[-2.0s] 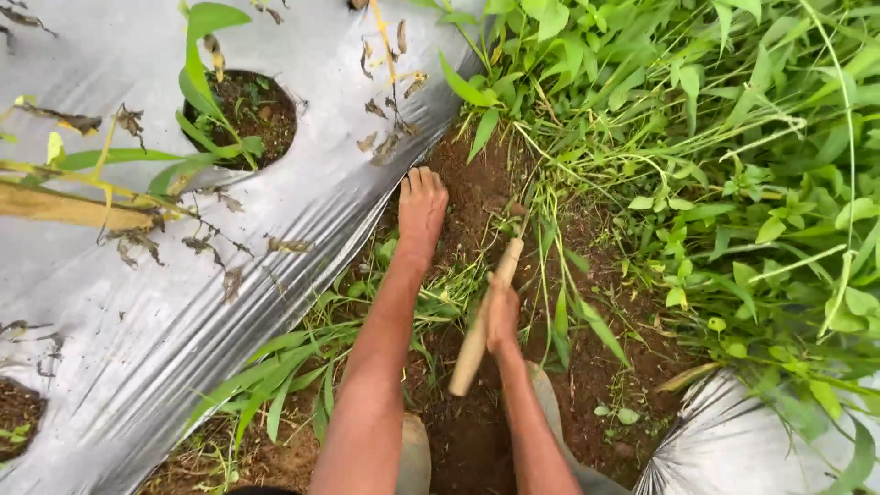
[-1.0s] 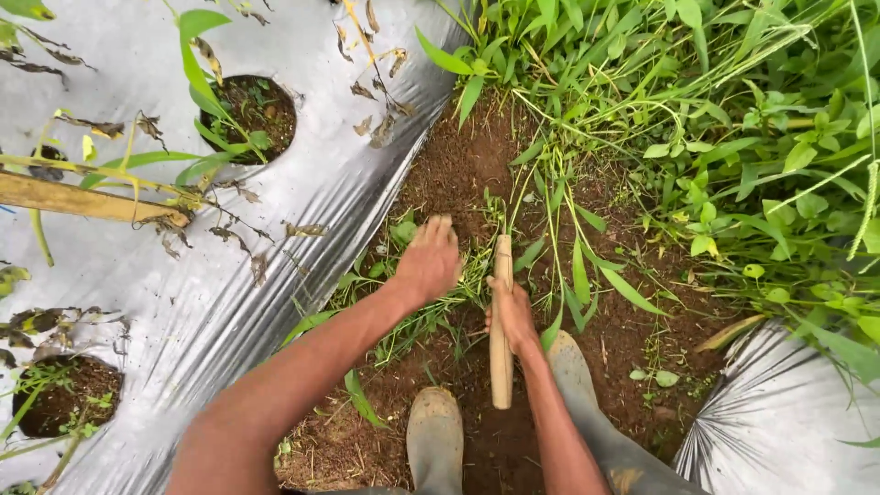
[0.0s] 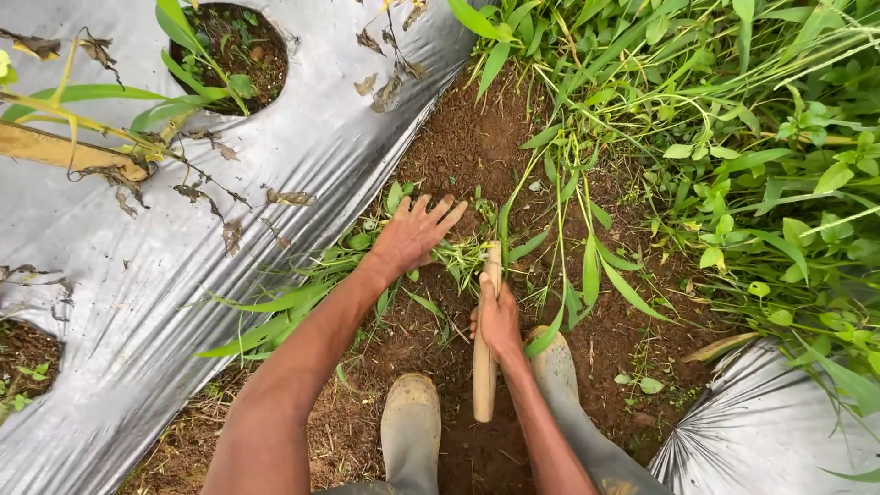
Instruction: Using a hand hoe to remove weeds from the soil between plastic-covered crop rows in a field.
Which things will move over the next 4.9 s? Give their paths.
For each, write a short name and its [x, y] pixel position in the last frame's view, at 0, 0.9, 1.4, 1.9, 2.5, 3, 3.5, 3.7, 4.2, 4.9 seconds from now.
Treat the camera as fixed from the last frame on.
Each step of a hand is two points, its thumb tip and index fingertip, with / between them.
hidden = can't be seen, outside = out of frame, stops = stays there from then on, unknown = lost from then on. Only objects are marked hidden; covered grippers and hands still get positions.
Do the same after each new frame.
hand hoe with wooden handle: [490, 296] [496, 287] [493, 289] [493, 289] [493, 288] [492, 288] [492, 290] [491, 289] [490, 288] [536, 222]
bunch of uprooted green weeds: [360, 268] [355, 274] [343, 284] stops
left hand: [431, 259]/[467, 206] [407, 264]/[401, 207] [438, 211]/[422, 167] [427, 210]/[411, 197] [425, 200]/[421, 185] [411, 192]/[404, 182] [416, 198]/[415, 177] [412, 205]/[415, 191] [404, 189]/[404, 191] [422, 229]/[429, 220]
right hand: [485, 279]/[479, 294] [493, 267]/[485, 283] [490, 268]/[485, 281] [491, 267]/[484, 279] [489, 270]/[485, 279] [490, 270]/[485, 280] [490, 270]/[483, 282] [488, 272]/[481, 281] [488, 271]/[481, 281] [528, 217]/[526, 219]

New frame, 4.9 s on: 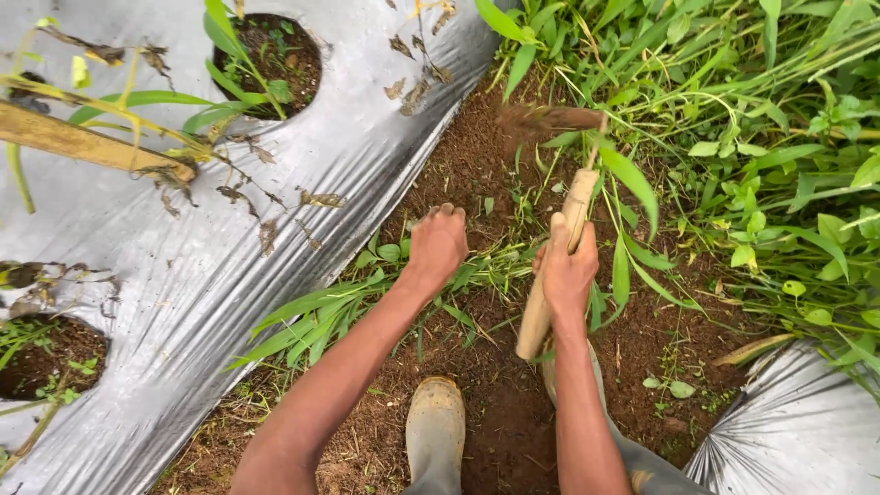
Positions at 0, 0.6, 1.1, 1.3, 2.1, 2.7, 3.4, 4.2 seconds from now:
hand hoe with wooden handle: [568, 227] [532, 257] [537, 243] [580, 200] [561, 205] [530, 242] [527, 250] [553, 271]
left hand: [451, 235]/[458, 226] [444, 213]/[438, 195] [440, 209]/[443, 195] [439, 208]/[441, 192] [440, 206]/[441, 191] [446, 203]/[450, 188] [461, 191]/[470, 148] [450, 190]/[451, 179]
right hand: [560, 222]/[558, 224] [512, 235]/[519, 240] [521, 238]/[530, 234] [548, 207]/[556, 201] [543, 214]/[553, 206] [511, 241]/[534, 225] [511, 253]/[526, 247] [536, 272]/[545, 266]

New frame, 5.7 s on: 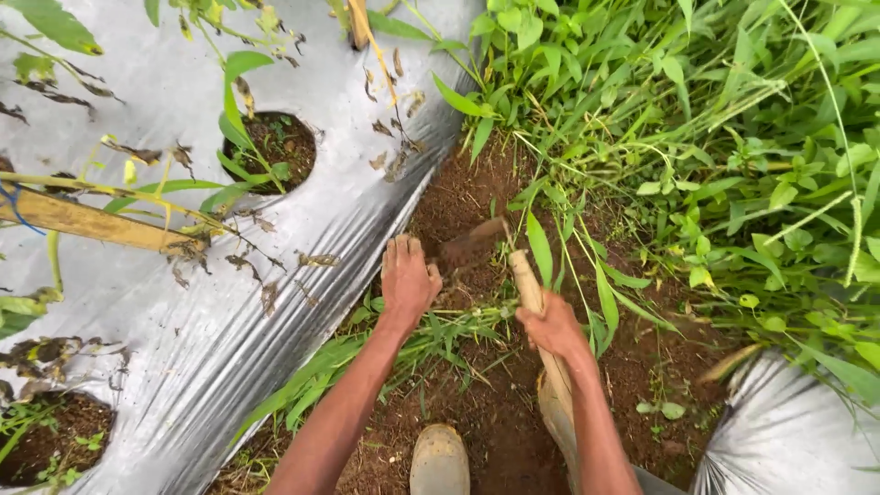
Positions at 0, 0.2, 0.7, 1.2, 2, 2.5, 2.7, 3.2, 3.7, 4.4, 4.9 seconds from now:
hand hoe with wooden handle: [533, 305] [559, 300] [535, 283] [525, 299] [540, 285] [536, 317] [543, 283] [536, 343] stops
bunch of uprooted green weeds: [369, 341] [369, 341] [369, 341] [369, 341] [369, 341] [369, 341] [369, 341] [369, 341] [404, 326] [409, 332] [389, 331]
left hand: [431, 272]/[417, 248] [464, 270]/[445, 235] [471, 367]/[489, 295] [469, 339]/[482, 282] [532, 411]/[544, 355] [463, 331]/[487, 294] [463, 327]/[486, 284] [481, 322]/[482, 250] [480, 324]/[467, 262] [447, 255]/[450, 251] [485, 289]/[454, 263]
right hand: [521, 315]/[529, 303] [541, 294]/[546, 287] [522, 280]/[526, 286] [512, 285]/[514, 297] [518, 273]/[521, 270] [518, 305]/[524, 301] [528, 273]/[533, 277] [524, 329]/[522, 342] [518, 328]/[517, 340] stops

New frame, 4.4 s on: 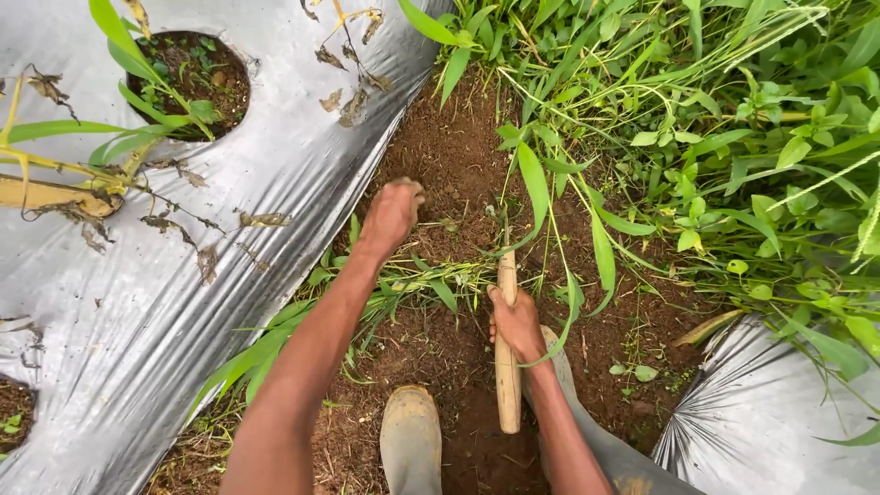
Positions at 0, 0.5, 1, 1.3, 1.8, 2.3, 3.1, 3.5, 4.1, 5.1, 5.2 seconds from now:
hand hoe with wooden handle: [507, 302] [508, 302] [498, 314] [498, 319] [533, 309] outside hidden hidden hidden hidden hidden
bunch of uprooted green weeds: [378, 293] [352, 294] [356, 294] [376, 281] [416, 246] [534, 220] hidden hidden hidden hidden hidden
left hand: [420, 210]/[424, 205] [457, 251]/[426, 220] [440, 302]/[441, 220] [433, 286]/[441, 225] [420, 247]/[426, 196] [512, 235]/[513, 74] unknown
right hand: [493, 290]/[494, 304] [492, 287]/[494, 300] [483, 302]/[481, 312] [482, 307]/[480, 317] [516, 290]/[509, 305] unknown

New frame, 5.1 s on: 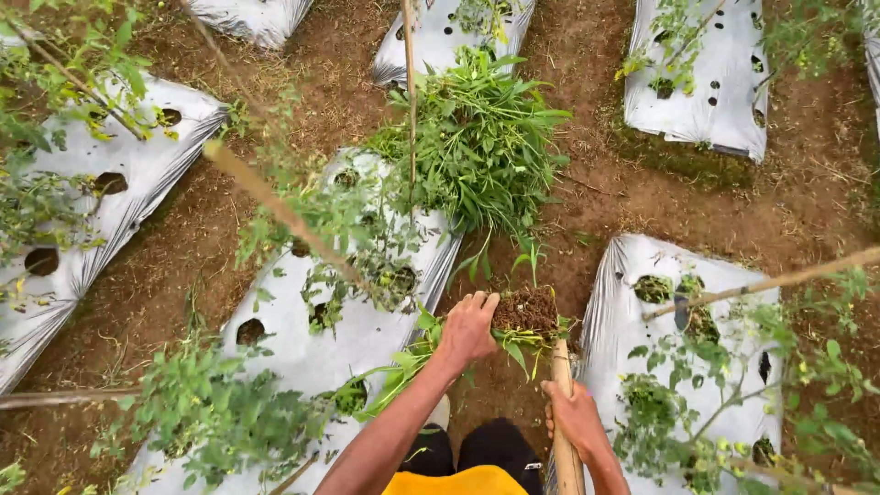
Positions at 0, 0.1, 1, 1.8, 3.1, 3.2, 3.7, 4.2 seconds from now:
hand hoe with wooden handle: [564, 399] [574, 351] [600, 97] outside outside outside outside outside
bunch of uprooted green weeds: [492, 330] [502, 296] [527, 107] [489, 37] [481, 64] stops
left hand: [480, 332]/[495, 295] [492, 294]/[505, 258] [528, 81]/[522, 60] [507, 10]/[480, 20] [487, 48]/[480, 64] [499, 19]/[487, 35] outside outside
right hand: [548, 387]/[566, 379] [560, 339]/[581, 333] [589, 89]/[589, 97] outside outside/[553, 1] outside/[548, 5] outside/[539, 4] outside/[537, 3]

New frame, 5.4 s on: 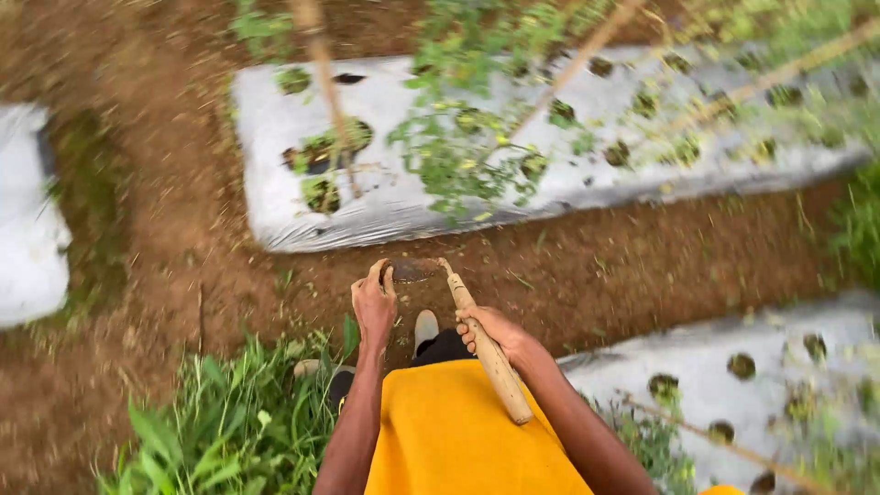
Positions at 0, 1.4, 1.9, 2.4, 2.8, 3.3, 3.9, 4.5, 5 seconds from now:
hand hoe with wooden handle: [474, 323] [774, 322] outside outside outside [876, 219] [877, 220] outside [865, 223]
left hand: [390, 272]/[385, 263] [705, 219]/[696, 219] [837, 216]/[825, 217] [852, 200]/[843, 201] [811, 201]/[796, 195] [784, 187]/[764, 192] [791, 208]/[774, 215] [799, 194]/[792, 202] [855, 182]/[834, 169]
right hand: [457, 315]/[458, 318] [782, 312]/[771, 318] outside outside outside [877, 213]/[868, 217] outside/[868, 225] outside/[875, 210] [871, 215]/[862, 231]

